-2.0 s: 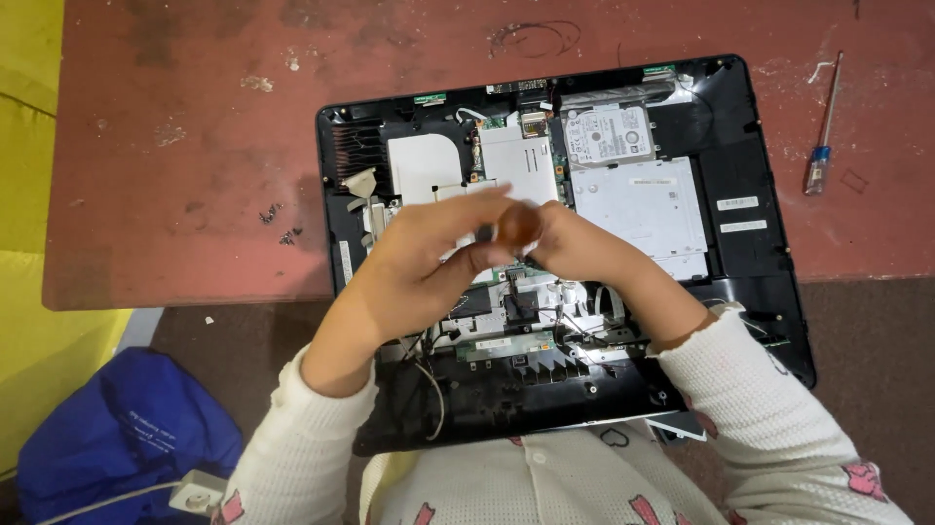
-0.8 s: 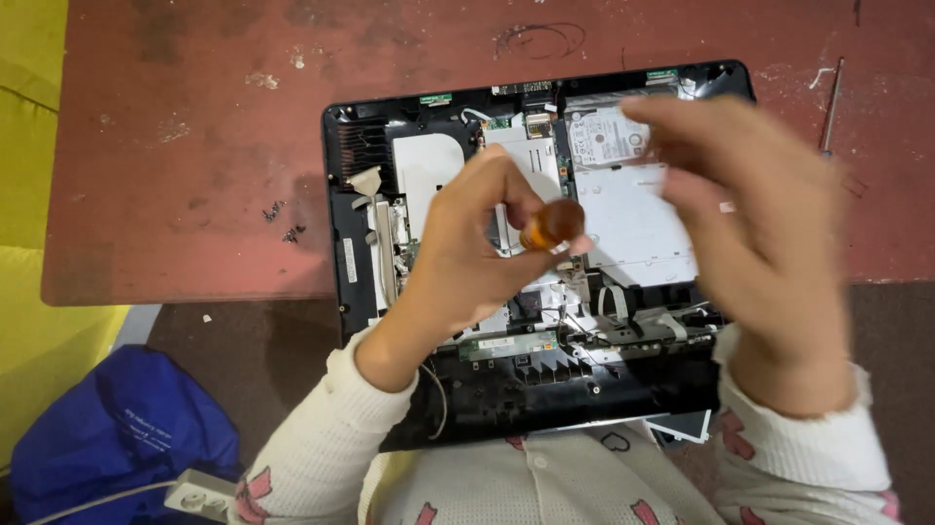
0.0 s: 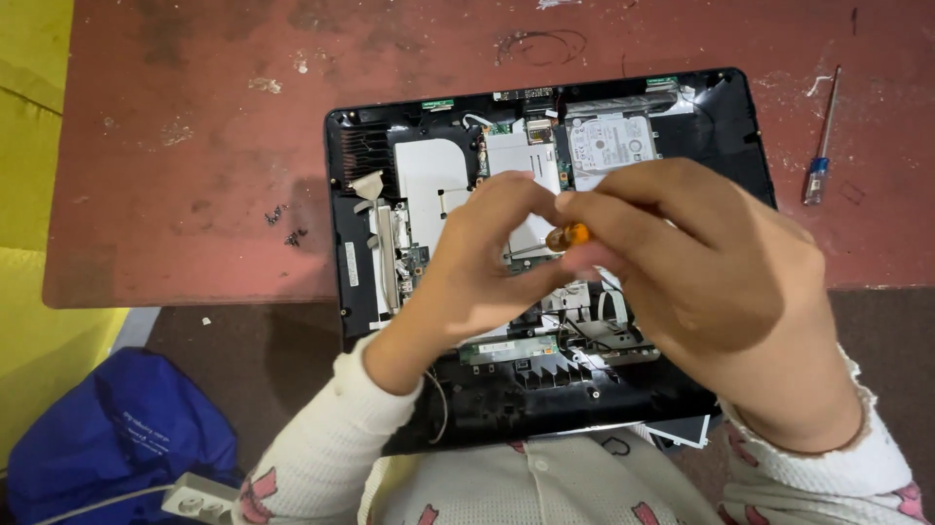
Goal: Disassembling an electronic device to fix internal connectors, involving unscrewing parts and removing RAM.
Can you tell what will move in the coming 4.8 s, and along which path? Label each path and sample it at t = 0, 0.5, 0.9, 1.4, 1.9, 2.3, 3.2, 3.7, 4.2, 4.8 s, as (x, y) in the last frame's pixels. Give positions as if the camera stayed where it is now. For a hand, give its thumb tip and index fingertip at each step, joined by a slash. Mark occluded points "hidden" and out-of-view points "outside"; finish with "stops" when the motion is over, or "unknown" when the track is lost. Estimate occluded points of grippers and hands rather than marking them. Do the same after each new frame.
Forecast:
orange-handled screwdriver: (570, 236) (573, 239) (546, 235) (524, 246) (527, 246) stops
left hand: (591, 268)/(565, 230) (573, 284)/(586, 223) (514, 261)/(540, 222) (495, 269)/(511, 222) (499, 268)/(515, 221) (501, 264)/(516, 218) (494, 268)/(522, 219) stops
right hand: (585, 235)/(574, 211) (600, 240)/(563, 205) (518, 302)/(524, 195) (530, 249)/(514, 214) (538, 255)/(520, 217) (550, 247)/(522, 214) (576, 254)/(534, 227) (560, 255)/(535, 236) (566, 245)/(534, 229) (569, 245)/(535, 223)

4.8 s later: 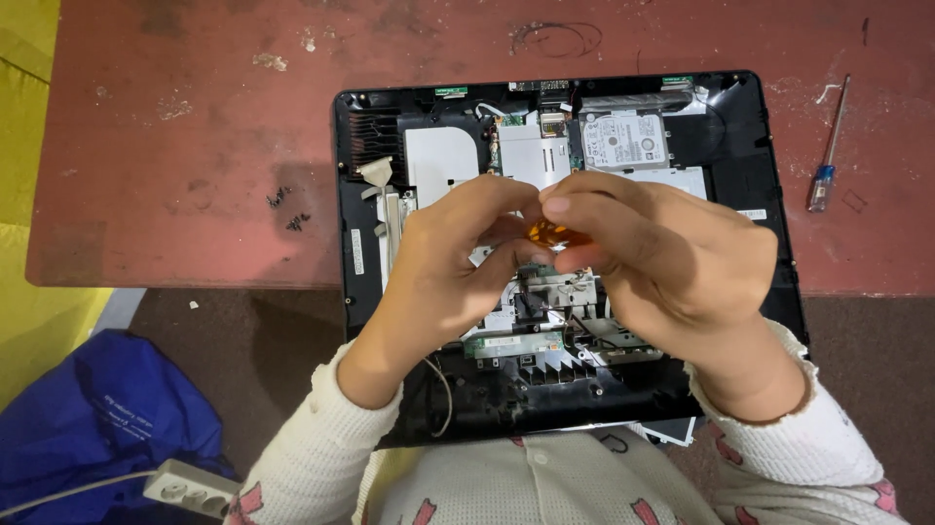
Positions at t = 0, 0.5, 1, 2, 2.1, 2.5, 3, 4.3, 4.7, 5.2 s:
orange-handled screwdriver: (551, 233) (550, 234) (547, 235) (576, 201) (595, 206) (544, 204) (551, 233) (580, 222) stops
left hand: (510, 258)/(543, 207) (517, 256)/(543, 209) (514, 257)/(540, 210) (547, 246)/(527, 199) (542, 249)/(540, 195) (532, 246)/(510, 220) (502, 273)/(532, 247) (558, 257)/(578, 211) (554, 252)/(578, 211) (551, 247)/(575, 209)
right hand: (586, 235)/(557, 210) (584, 237)/(558, 217) (582, 237)/(548, 214) (616, 169)/(587, 139) (631, 146)/(583, 156) (527, 240)/(604, 180) (577, 194)/(554, 185) (622, 230)/(601, 193) (619, 223)/(601, 192) (617, 223)/(598, 187)

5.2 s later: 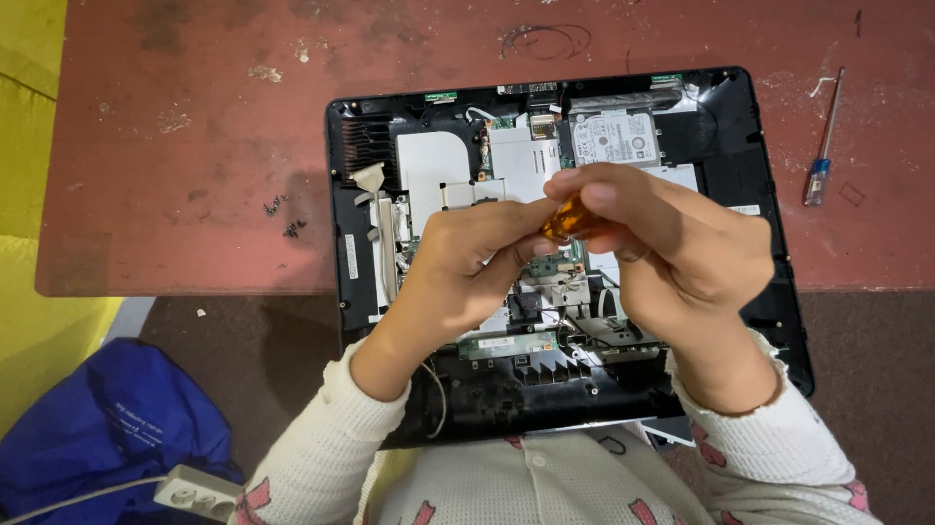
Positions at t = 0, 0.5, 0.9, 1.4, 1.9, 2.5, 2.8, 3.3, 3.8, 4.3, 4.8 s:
orange-handled screwdriver: (567, 222) (560, 213) (603, 195) (580, 194) (591, 198) (700, 124) (612, 118) (605, 117) (603, 105) (606, 58) (607, 36)
left hand: (540, 248)/(563, 210) (556, 247)/(526, 224) (561, 245)/(557, 210) (540, 248)/(543, 228) (510, 246)/(498, 198) (494, 251)/(493, 210) stops
right hand: (606, 223)/(583, 190) (543, 234)/(559, 173) (722, 270)/(607, 172) (718, 216)/(567, 186) (627, 231)/(558, 147) (823, 117)/(681, 174) (712, 96)/(600, 161) (706, 95)/(590, 162) (697, 80)/(582, 151) (696, 34)/(595, 99) (688, 1)/(596, 43)

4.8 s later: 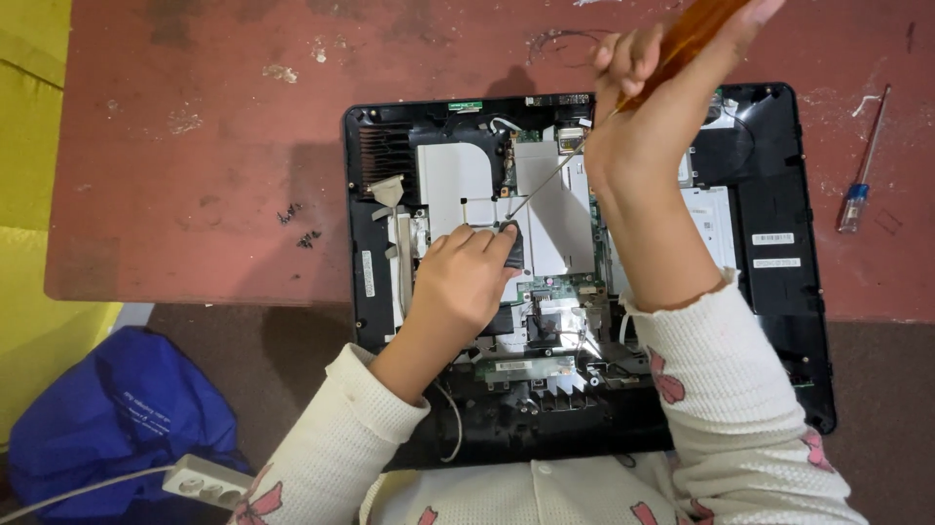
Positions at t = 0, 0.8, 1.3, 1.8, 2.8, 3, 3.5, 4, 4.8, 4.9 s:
orange-handled screwdriver: (665, 66) (637, 100) (598, 207) (604, 180) (598, 144) (613, 152) (628, 165) (628, 154) (606, 151) (587, 146)
left hand: (515, 269)/(511, 228) (514, 272)/(513, 217) (563, 226)/(624, 148) (631, 204)/(609, 123) (547, 192)/(549, 190) (544, 202)/(541, 192) (557, 214)/(556, 201) (552, 209)/(547, 195) (533, 212)/(543, 199) (528, 214)/(537, 200)
right hand: (767, 38)/(649, 69) (747, 75)/(619, 145) (599, 99)/(553, 210) (554, 187)/(612, 155) (575, 119)/(620, 94) (697, 105)/(620, 141) (690, 76)/(615, 212) (694, 68)/(616, 205) (660, 92)/(579, 143) (683, 222)/(577, 94)

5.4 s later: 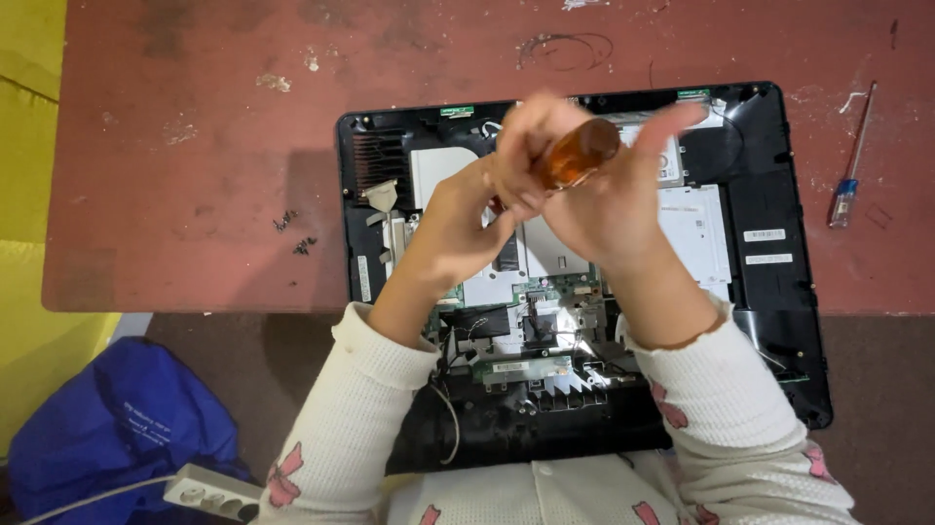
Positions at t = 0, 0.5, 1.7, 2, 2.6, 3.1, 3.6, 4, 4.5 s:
orange-handled screwdriver: (570, 157) (575, 153) (547, 128) (569, 137) (553, 127) (552, 130) (577, 91) (390, 31) (358, 30)
silver metal shield plate: (523, 239) (523, 239) (523, 239) (523, 239) (523, 239) (523, 239) (523, 239) (489, 212) (511, 211)
left hand: (528, 213)/(534, 187) (517, 207)/(510, 209) (520, 205)/(505, 203) (524, 215)/(511, 204) (516, 207)/(510, 204) (476, 187)/(496, 154) (513, 208)/(523, 195) (415, 133)/(430, 119) (387, 137)/(401, 111)
right hand: (698, 127)/(520, 167) (569, 135)/(529, 189) (530, 160)/(521, 155) (542, 140)/(520, 151) (509, 180)/(511, 170) (510, 177)/(504, 186) (541, 155)/(520, 145) (508, 284)/(502, 220) (531, 284)/(518, 227)

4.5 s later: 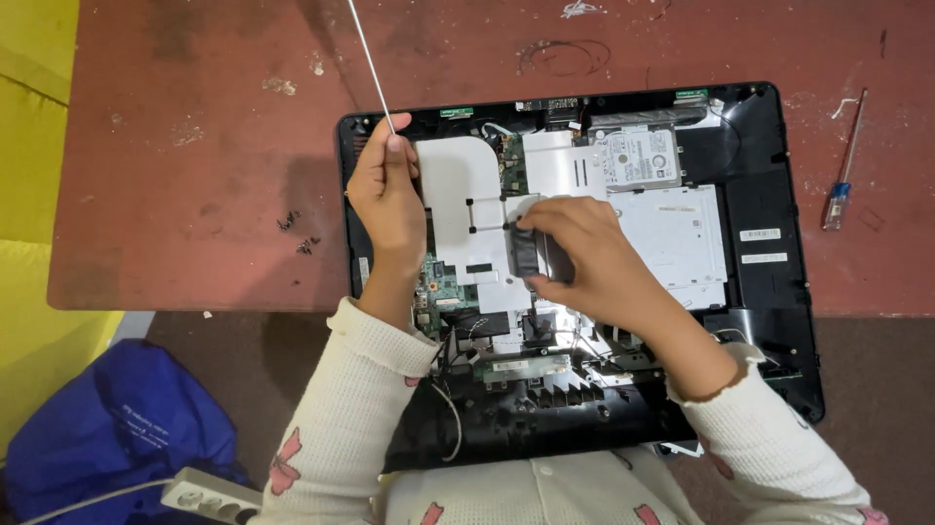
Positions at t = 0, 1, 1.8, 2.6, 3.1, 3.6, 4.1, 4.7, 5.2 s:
orange-handled screwdriver: (362, 36) outside hidden hidden hidden hidden (731, 404) (885, 422) outside
silver metal shield plate: (510, 207) hidden (723, 388) (746, 363) (746, 363) (746, 363) hidden hidden hidden
left hand: (391, 139)/(404, 114) (420, 141)/(432, 132) (389, 129)/(398, 125) unknown
right hand: (532, 282)/(519, 225) outside (707, 393)/(718, 392) (661, 425)/(661, 419) (662, 395)/(674, 387) outside/(909, 446) (629, 416)/(600, 392) (738, 373)/(723, 380) (841, 312)/(825, 311)

